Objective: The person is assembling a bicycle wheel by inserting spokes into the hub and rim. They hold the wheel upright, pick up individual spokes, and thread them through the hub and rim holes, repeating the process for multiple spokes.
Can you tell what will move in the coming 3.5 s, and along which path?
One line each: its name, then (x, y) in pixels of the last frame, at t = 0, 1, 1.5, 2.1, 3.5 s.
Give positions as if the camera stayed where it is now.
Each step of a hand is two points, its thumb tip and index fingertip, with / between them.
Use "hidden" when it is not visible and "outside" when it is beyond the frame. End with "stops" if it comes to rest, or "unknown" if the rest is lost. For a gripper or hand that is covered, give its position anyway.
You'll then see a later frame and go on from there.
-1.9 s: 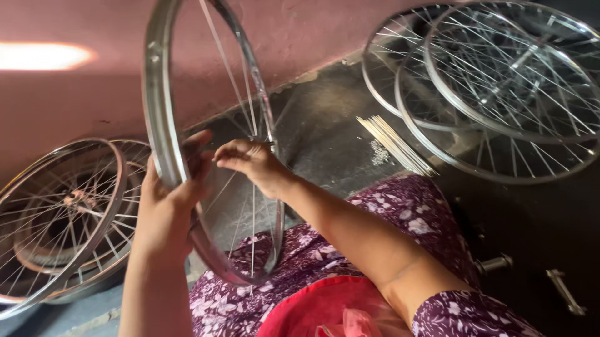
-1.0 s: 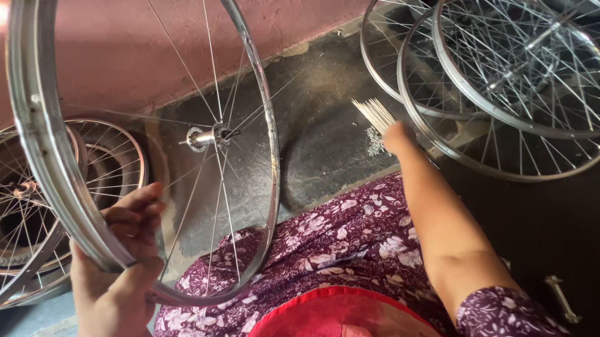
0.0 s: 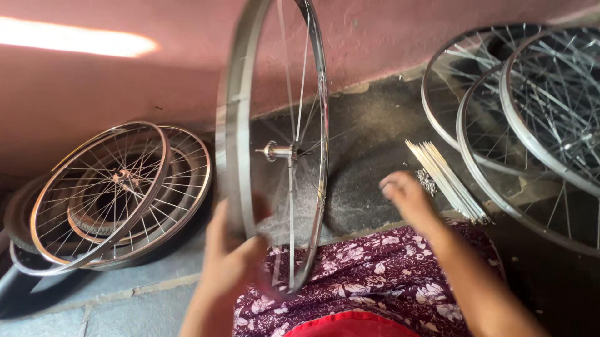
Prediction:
partly laced silver bicycle wheel: (279, 150) (277, 167) (283, 164) (305, 154) (298, 160)
small metal spoke nipple: hidden hidden (346, 290) (357, 283) hidden
left hand: (258, 241)/(252, 205) (302, 224)/(323, 206) (320, 201)/(329, 194) (331, 193)/(339, 191) (336, 176)/(345, 169)
right hand: (389, 193)/(385, 188) (348, 291)/(341, 288) (351, 288)/(342, 286) (361, 280)/(354, 278) (346, 189)/(338, 178)

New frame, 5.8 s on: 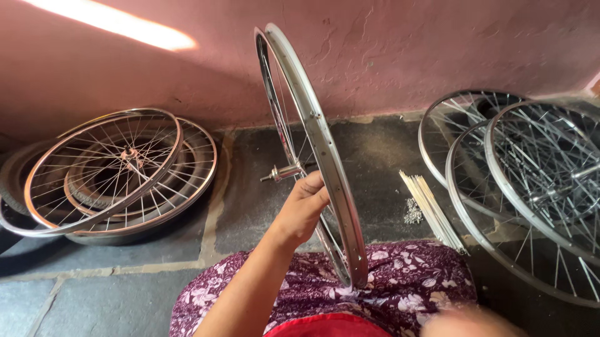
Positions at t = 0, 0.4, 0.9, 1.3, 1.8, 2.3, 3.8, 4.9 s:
partly laced silver bicycle wheel: (305, 164) (308, 162) (307, 163) (306, 163) (304, 162) (304, 161) (287, 138) (296, 140)
left hand: (333, 187)/(343, 187) (332, 190)/(340, 180) (331, 185)/(340, 185) (332, 186)/(341, 185) (332, 183)/(342, 186) (335, 186)/(348, 179) (212, 153)/(222, 132) (241, 153)/(252, 130)
right hand: (421, 331)/(513, 311) (335, 292)/(356, 246) (331, 293)/(341, 249) (331, 293)/(341, 248) (335, 293)/(343, 260) (336, 292)/(345, 266) (304, 209)/(297, 184) (297, 165)/(295, 157)

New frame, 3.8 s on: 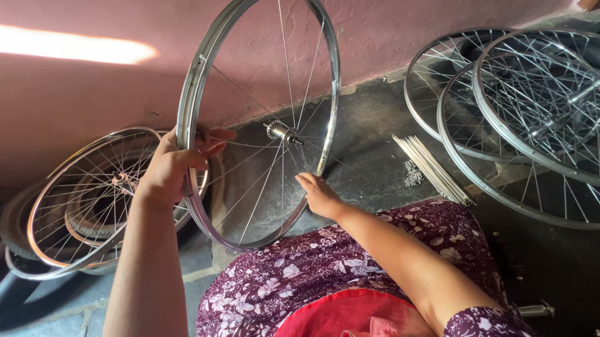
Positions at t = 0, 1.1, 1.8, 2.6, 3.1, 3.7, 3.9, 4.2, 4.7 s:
partly laced silver bicycle wheel: (274, 129) (282, 131) (271, 137) (278, 137) (271, 146) (249, 155) (243, 153) (243, 151) (258, 149)
left hand: (202, 165)/(206, 142) (230, 158)/(235, 132) (228, 197)/(224, 169) (271, 245)/(264, 212) (244, 167)/(241, 137) (217, 235)/(210, 217) (200, 229)/(196, 206) (203, 233)/(193, 213) (220, 257)/(208, 240)
right hand: (307, 193)/(296, 170) (290, 155)/(286, 148) (273, 142)/(256, 123) (283, 139)/(279, 134) (264, 162)/(262, 158) (282, 176)/(279, 166) (342, 163)/(341, 157) (400, 179)/(400, 175) (397, 163)/(397, 160)

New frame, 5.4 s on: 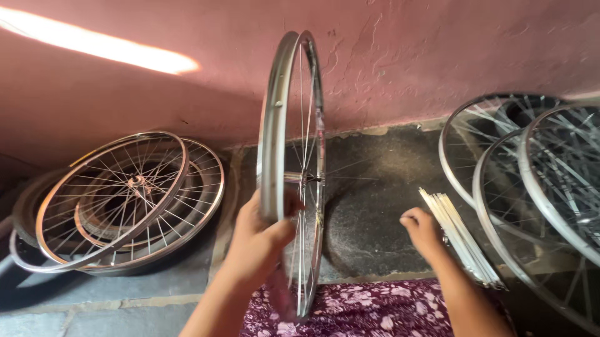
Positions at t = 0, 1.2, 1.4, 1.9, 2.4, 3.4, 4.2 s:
partly laced silver bicycle wheel: (292, 176) (321, 189) (324, 189) (311, 193) (312, 198) (306, 198) (306, 196)
small metal spoke nipple: hidden (357, 327) (367, 322) outside (410, 263) hidden hidden
left hand: (289, 230)/(294, 205) (358, 236)/(362, 232) (366, 234)/(369, 238) (353, 237)/(360, 241) (353, 237)/(360, 238) (345, 231)/(355, 225) (340, 227)/(353, 223)
right hand: (403, 220)/(404, 218) (362, 334)/(361, 326) (368, 330)/(370, 319) outside/(365, 335) (416, 270)/(414, 257) (353, 249)/(356, 234) (356, 257)/(348, 236)

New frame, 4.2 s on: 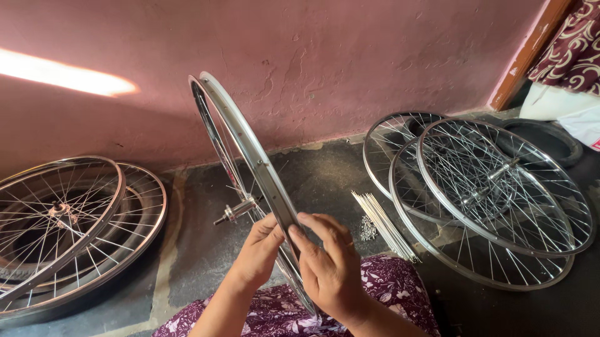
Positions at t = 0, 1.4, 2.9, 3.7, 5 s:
partly laced silver bicycle wheel: (253, 198) (257, 198) (257, 199) (256, 196) (271, 190)
left hand: (287, 225)/(298, 221) (292, 228)/(302, 229) (294, 226)/(304, 229) (292, 226)/(297, 215) (293, 241)/(280, 208)
right hand: (301, 244)/(292, 225) (382, 272)/(388, 227) (307, 323)/(313, 297) (306, 321)/(311, 294) (291, 327)/(293, 314)

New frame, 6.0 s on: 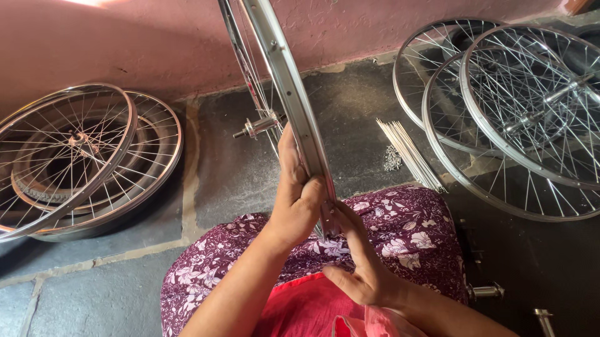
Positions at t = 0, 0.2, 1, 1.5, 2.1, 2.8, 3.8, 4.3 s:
partly laced silver bicycle wheel: (279, 117) (278, 116) (245, 117) (257, 110) (250, 105) (267, 92) (272, 92) (274, 91)
left hand: (312, 181)/(298, 118) (312, 184)/(295, 120) (218, 184)/(200, 123) (195, 179)/(195, 126) (178, 162)/(180, 117) (200, 93)/(207, 60) (206, 91)/(214, 59) (208, 98)/(218, 62)
right hand: (328, 267)/(335, 210) (327, 269)/(337, 209) (300, 258)/(291, 224) (288, 176)/(279, 153) (258, 143)/(260, 144) (284, 167)/(273, 154) (290, 158)/(282, 140) (286, 161)/(276, 141)

